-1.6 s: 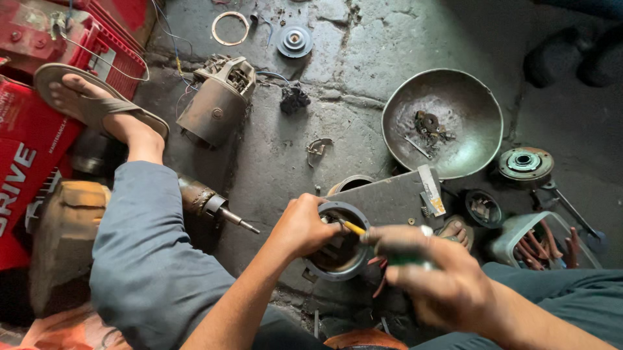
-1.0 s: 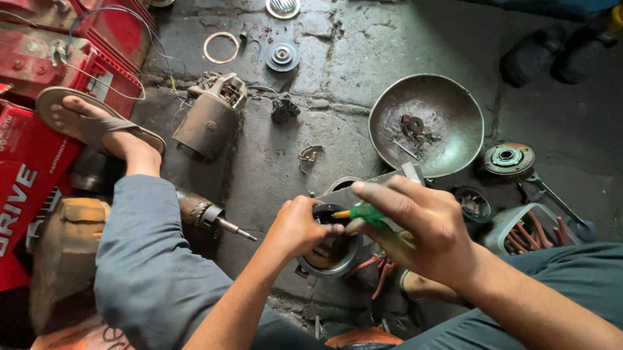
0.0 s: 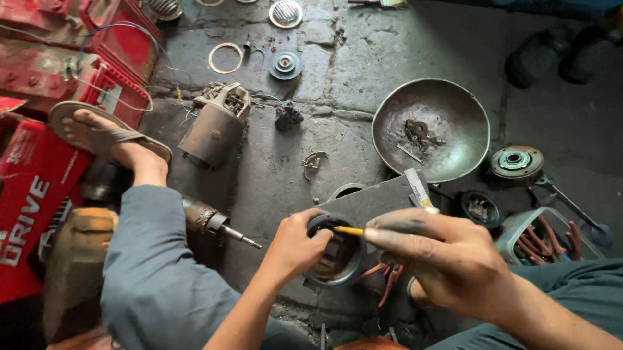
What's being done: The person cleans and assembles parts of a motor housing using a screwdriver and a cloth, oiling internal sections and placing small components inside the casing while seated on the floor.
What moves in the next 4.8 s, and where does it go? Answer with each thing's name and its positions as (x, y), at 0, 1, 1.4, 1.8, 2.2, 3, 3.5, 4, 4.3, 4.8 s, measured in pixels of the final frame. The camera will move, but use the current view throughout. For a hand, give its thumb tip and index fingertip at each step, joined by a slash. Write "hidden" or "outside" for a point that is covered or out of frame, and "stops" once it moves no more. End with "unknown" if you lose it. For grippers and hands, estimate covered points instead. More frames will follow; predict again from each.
screwdriver with green handle and yellow shaft: (375, 233) (367, 252) (366, 229) (363, 231) (371, 229) (396, 212) (388, 227) (393, 229) (386, 242) (384, 240)
left hand: (327, 228)/(330, 218) (313, 222)/(317, 227) (320, 223)/(320, 225) (319, 223)/(320, 225) (320, 224)/(324, 222) (319, 220)/(325, 223) (321, 221)/(329, 212) (320, 221)/(330, 213) (314, 200)/(328, 215) (313, 200)/(329, 214)
right hand: (402, 255)/(378, 233) (393, 276)/(384, 249) (378, 254)/(379, 214) (379, 262)/(374, 232) (369, 258)/(380, 214) (397, 223)/(419, 183) (398, 240)/(392, 211) (405, 247)/(411, 201) (393, 259)/(388, 226) (387, 260)/(389, 223)

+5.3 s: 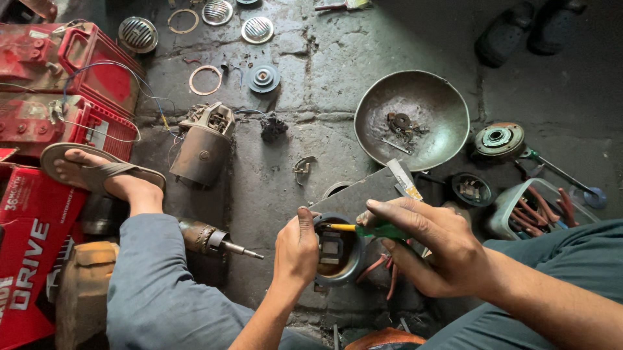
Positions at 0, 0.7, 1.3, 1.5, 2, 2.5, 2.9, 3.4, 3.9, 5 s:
left hand: (302, 207)/(321, 218) (300, 204)/(317, 215) (300, 205)/(318, 217) (301, 205)/(318, 216) (301, 204)/(318, 217) (300, 205)/(318, 217) (301, 205)/(319, 217) (300, 205)/(319, 219) (301, 204)/(319, 217) (328, 223)/(321, 218)
right hand: (387, 241)/(374, 199) (374, 249)/(367, 214) (387, 250)/(372, 210) (366, 254)/(357, 216) (388, 253)/(371, 218) (370, 254)/(360, 227) (389, 251)/(373, 224) (369, 247)/(364, 221) (391, 253)/(374, 220) (371, 253)/(363, 223)

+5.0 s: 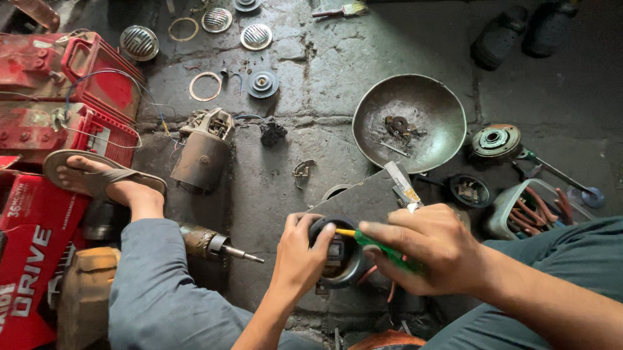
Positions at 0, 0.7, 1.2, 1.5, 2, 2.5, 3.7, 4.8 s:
round black metal housing: (335, 253) (323, 214) (322, 216) (328, 226) (352, 240) (341, 233) (280, 212) (286, 216)
screwdriver with green handle and yellow shaft: (366, 239) (399, 258) (394, 268) (428, 212) (407, 211) (395, 212) (328, 245) (313, 244)
left hand: (329, 226)/(323, 221) (318, 246)/(322, 229) (318, 243)/(320, 230) (315, 236)/(302, 207) (355, 253)/(337, 213) (346, 237)/(333, 208) (276, 205)/(260, 202) (279, 207)/(264, 203)
right hand: (372, 255)/(364, 224) (400, 280)/(382, 258) (396, 292)/(388, 275) (407, 241)/(401, 213) (384, 234)/(371, 214) (374, 236)/(365, 207) (354, 275)/(336, 249) (340, 270)/(333, 256)

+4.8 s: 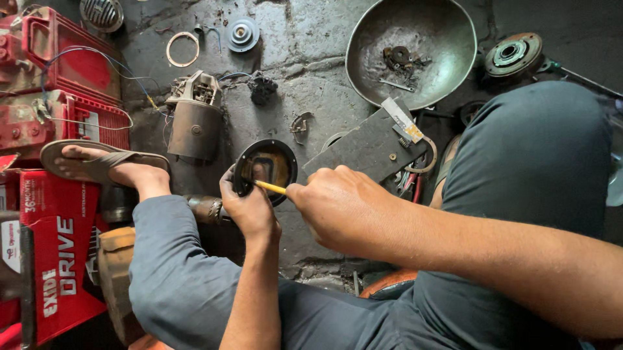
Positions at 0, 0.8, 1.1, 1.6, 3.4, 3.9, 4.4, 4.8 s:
round black metal housing: (266, 173) (210, 180) (213, 181) (214, 184) (256, 165) (257, 166) (270, 161) (267, 159)
screwdriver with green handle and yellow shaft: (284, 192) (296, 199) (295, 203) (317, 208) (364, 112) (345, 115) stops
left hand: (256, 165)/(242, 164) (220, 181)/(168, 182) (223, 186)/(164, 184) (227, 183)/(166, 185) (251, 167)/(233, 161) (250, 163)/(237, 159) (265, 162)/(249, 162) (258, 170)/(245, 161)
right hand: (314, 213)/(307, 201) (306, 203)/(306, 203) (309, 215)/(305, 195) (331, 228)/(327, 209) (366, 152)/(350, 115) (349, 161)/(332, 143) unknown

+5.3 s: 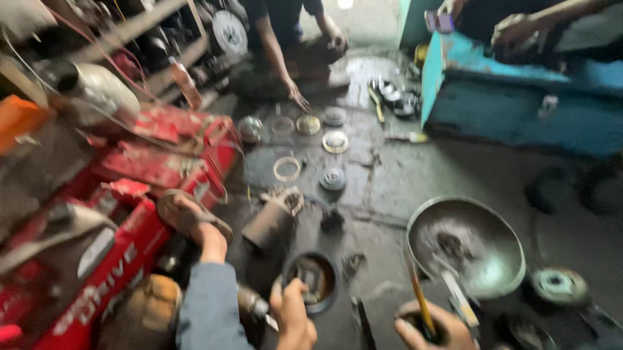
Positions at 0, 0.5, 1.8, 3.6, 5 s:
round black metal housing: (311, 281) (323, 298) (335, 297) (334, 294) hidden
screwdriver with green handle and yellow shaft: (422, 306) hidden hidden hidden (550, 241)
left hand: (302, 294)/(297, 278) (309, 298)/(302, 279) (322, 294)/(316, 279) (349, 287)/(343, 272) unknown
right hand: (430, 315)/(409, 299) (392, 348)/(384, 319) (403, 338)/(398, 310) (448, 311)/(441, 290) (487, 286)/(477, 265)

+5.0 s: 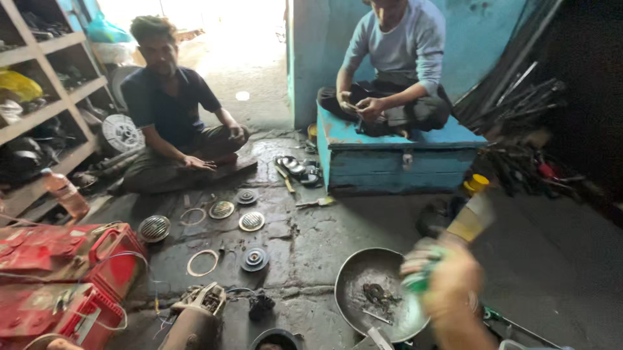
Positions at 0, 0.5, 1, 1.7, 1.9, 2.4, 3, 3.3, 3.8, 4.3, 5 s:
round black metal housing: hidden outside outside outside outside outside outside outside outside (259, 343) outside
screwdriver with green handle and yellow shaft: (438, 255) outside outside outside outside outside outside outside outside (363, 276) (361, 299)
right hand: (405, 308)/(394, 291) outside outside/(351, 346) outside outside outside outside outside outside (377, 274)/(375, 296) (375, 297)/(376, 319)

